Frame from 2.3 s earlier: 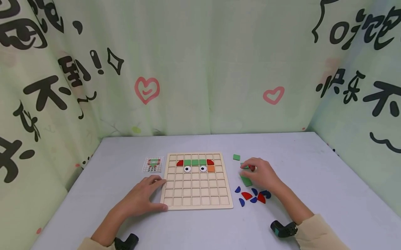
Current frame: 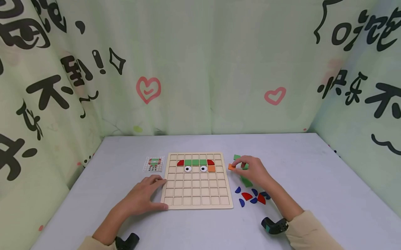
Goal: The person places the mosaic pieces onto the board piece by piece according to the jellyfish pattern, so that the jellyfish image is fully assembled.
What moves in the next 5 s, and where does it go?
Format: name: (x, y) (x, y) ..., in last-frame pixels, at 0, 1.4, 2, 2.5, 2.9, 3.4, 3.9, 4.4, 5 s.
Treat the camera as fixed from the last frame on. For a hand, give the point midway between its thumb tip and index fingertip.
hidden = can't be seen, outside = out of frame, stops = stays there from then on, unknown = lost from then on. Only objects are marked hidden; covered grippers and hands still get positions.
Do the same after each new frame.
orange square tile: (231, 167) (209, 167) (199, 166) (196, 167) (191, 168) (186, 169) (180, 169) stops
right hand: (237, 167) (214, 166) (205, 167) (201, 168) (197, 168) (193, 169) (187, 169) (187, 168) (199, 166)

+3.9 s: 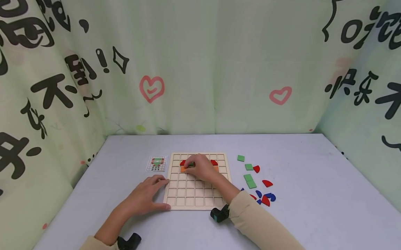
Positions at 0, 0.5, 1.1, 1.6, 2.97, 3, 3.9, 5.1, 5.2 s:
right hand: (190, 169) (190, 168) (202, 166) (215, 166) (201, 170) (200, 170) (217, 167) (257, 167) (258, 167)

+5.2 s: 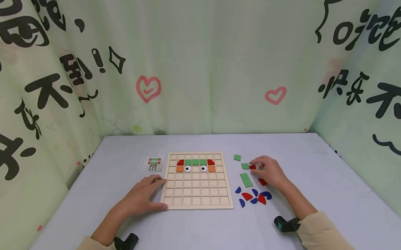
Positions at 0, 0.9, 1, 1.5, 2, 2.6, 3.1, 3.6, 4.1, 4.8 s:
red quarter-circle tile: (253, 167) (250, 167) (248, 167) (236, 169) (227, 174) (222, 177) (216, 175) (214, 176) stops
right hand: (254, 166) (253, 166) (252, 166) (240, 169) (231, 173) (225, 176) (219, 175) (219, 173) (217, 173) (236, 171)

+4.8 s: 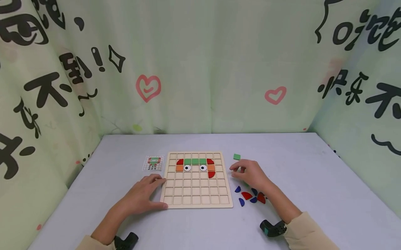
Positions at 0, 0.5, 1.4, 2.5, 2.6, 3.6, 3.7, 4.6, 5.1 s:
green square tile: (244, 165) (244, 165) (241, 166) (224, 172) (223, 172) (209, 174) (208, 174) (204, 174) (204, 174)
right hand: (235, 171) (247, 166) (248, 166) (231, 171) (230, 171) (216, 174) (215, 174) (214, 173) (225, 173)

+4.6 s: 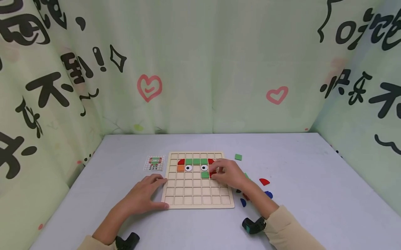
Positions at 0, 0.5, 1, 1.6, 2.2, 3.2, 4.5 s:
green square tile: (246, 175) (246, 175) (246, 175) (244, 177) (243, 177) (237, 174) (213, 174)
right hand: (216, 173) (227, 173) (242, 175) (251, 175) (247, 174) (241, 172) (219, 174)

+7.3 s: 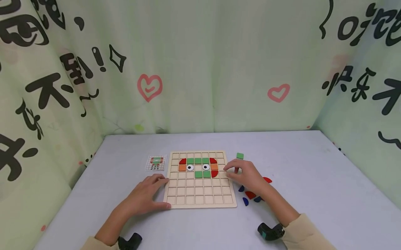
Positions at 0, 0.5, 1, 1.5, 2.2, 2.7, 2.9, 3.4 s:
green square tile: (250, 183) (250, 183) (250, 183) (247, 181) (233, 174) (223, 174) (220, 174) (214, 174)
right hand: (230, 171) (247, 176) (255, 181) (252, 180) (238, 174) (228, 174) (225, 173) (219, 173)

